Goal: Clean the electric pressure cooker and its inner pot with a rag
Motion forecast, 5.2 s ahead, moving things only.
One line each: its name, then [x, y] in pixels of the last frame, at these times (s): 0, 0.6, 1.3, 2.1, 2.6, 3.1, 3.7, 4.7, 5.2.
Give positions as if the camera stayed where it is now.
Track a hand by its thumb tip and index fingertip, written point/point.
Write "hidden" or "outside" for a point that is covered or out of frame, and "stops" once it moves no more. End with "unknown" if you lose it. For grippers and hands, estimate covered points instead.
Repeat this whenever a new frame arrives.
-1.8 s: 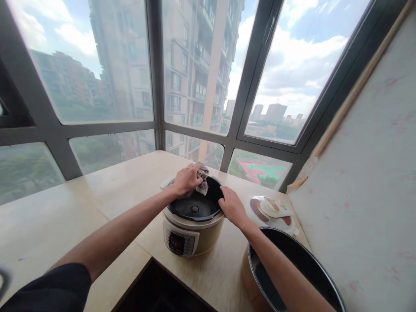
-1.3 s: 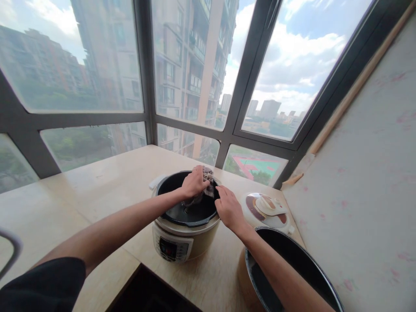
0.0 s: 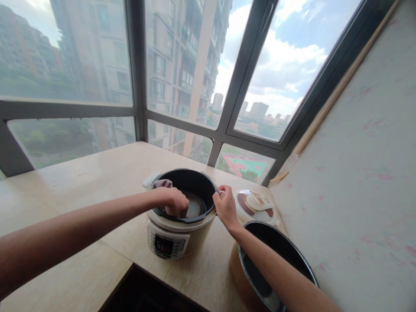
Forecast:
gray-purple rag: [165, 187] [164, 180] [167, 187] [171, 197] [176, 189] [180, 176] [167, 190] [214, 194] [189, 170]
left hand: [171, 214]/[177, 220] [186, 188]/[189, 191] unknown
right hand: [217, 193]/[219, 189] [217, 193]/[218, 189] [218, 193]/[218, 190] [217, 193]/[217, 190] [217, 193]/[217, 190] [217, 193]/[218, 190] [217, 193]/[219, 190] [229, 191]/[224, 193] [227, 192]/[222, 192]

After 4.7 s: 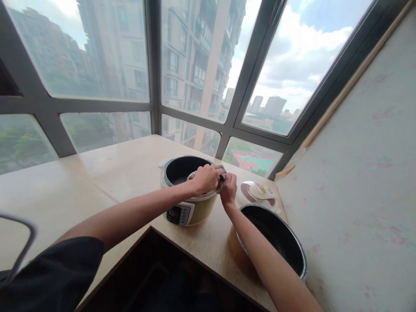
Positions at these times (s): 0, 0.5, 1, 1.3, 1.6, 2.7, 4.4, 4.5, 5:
gray-purple rag: [216, 176] [195, 155] [165, 161] [164, 166] [170, 178] [204, 172] [210, 181] [213, 181] [233, 175]
left hand: [217, 177]/[219, 175] [195, 153]/[198, 151] [165, 154]/[169, 150] [161, 165]/[163, 160] [171, 185]/[174, 172] [227, 174]/[225, 176] [208, 185]/[212, 175] [211, 185]/[214, 176] [236, 177]/[237, 171]

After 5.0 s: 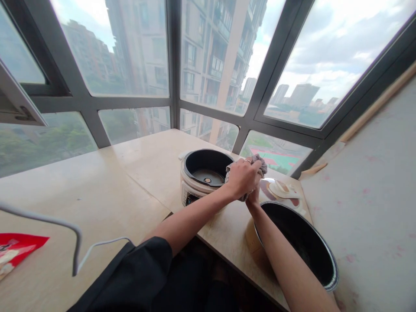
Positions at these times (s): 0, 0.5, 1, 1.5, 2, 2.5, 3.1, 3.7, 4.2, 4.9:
gray-purple rag: [254, 169] [243, 170] [208, 158] [205, 178] [203, 180] [204, 181] [204, 181] [211, 161] [158, 146] [175, 180]
left hand: [257, 171]/[258, 165] [244, 172]/[246, 159] [211, 155]/[213, 148] [211, 178]/[212, 175] [208, 176]/[209, 175] [208, 178]/[210, 180] [209, 178]/[212, 180] [209, 154]/[212, 148] [150, 139]/[144, 126] [174, 174]/[173, 170]

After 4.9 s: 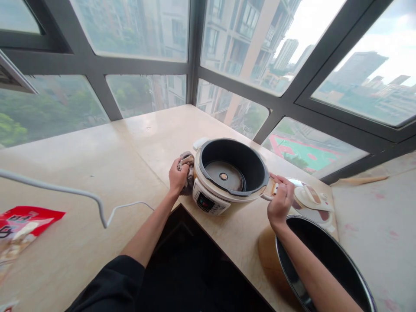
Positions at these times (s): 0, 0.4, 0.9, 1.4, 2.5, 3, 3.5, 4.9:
gray-purple rag: [187, 171] [184, 186] [220, 212] [235, 217] [202, 205] [190, 190] [205, 206] [178, 179]
gold and white electric pressure cooker: [228, 176] [226, 177] [227, 174] [225, 177] [234, 182] [236, 184] [239, 187] [219, 177]
left hand: [186, 164]/[185, 158] [186, 175]/[185, 169] [240, 230]/[244, 213] [249, 230]/[256, 214] [215, 212]/[212, 196] [193, 191]/[192, 181] [212, 208]/[197, 196] [179, 173]/[171, 167]
right hand: [283, 184]/[277, 178] [284, 184]/[277, 178] [284, 183]/[277, 178] [282, 181]/[275, 177] [262, 196]/[270, 188] [232, 221]/[248, 192] [254, 241]/[255, 203] [243, 185]/[243, 185]

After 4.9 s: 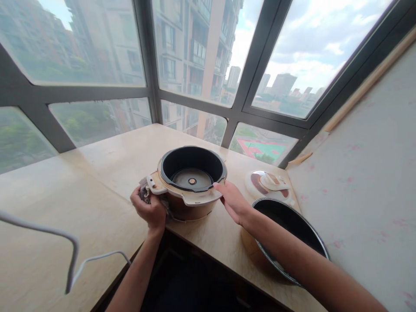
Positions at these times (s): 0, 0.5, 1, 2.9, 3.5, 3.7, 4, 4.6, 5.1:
gray-purple rag: [151, 196] [169, 217] [176, 222] [151, 214] [138, 193] [127, 185] [122, 187] [148, 211] [147, 208]
gold and white electric pressure cooker: [192, 182] [190, 181] [190, 180] [179, 179] [175, 177] [166, 177] [162, 176] [171, 174] [174, 175]
left hand: [151, 188]/[142, 185] [176, 212]/[157, 214] [198, 218]/[188, 209] [167, 204]/[139, 203] [147, 185]/[128, 178] [131, 174]/[117, 168] [128, 175]/[109, 175] [161, 202]/[134, 204] [155, 196]/[132, 197]
right hand: [212, 183]/[213, 184] [229, 160]/[230, 162] [214, 154]/[216, 159] [209, 148]/[208, 152] [201, 159]/[201, 159] [195, 163]/[196, 163] [194, 162]/[195, 165] [176, 136]/[178, 142] [179, 144]/[181, 145]

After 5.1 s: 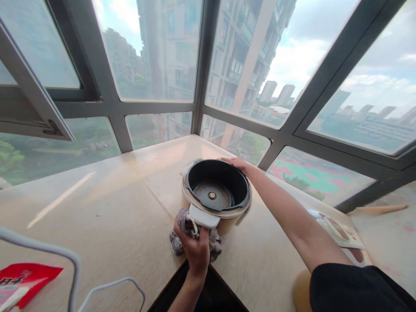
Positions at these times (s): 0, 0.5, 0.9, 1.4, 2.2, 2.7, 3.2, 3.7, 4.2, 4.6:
gray-purple rag: [192, 232] [183, 195] [202, 218] [271, 266] [274, 258] [277, 259] [291, 287] outside outside [332, 276]
gold and white electric pressure cooker: [215, 196] [223, 195] [230, 195] stops
gold inner pot with black lining: [302, 291] [302, 291] [302, 291] [302, 291] outside outside outside outside outside outside
left hand: [201, 221]/[179, 215] [187, 188]/[176, 183] [213, 210]/[196, 204] [278, 276]/[282, 252] [291, 272]/[288, 248] [292, 281]/[279, 245] [292, 275]/[282, 258] outside outside [337, 268]/[321, 252]

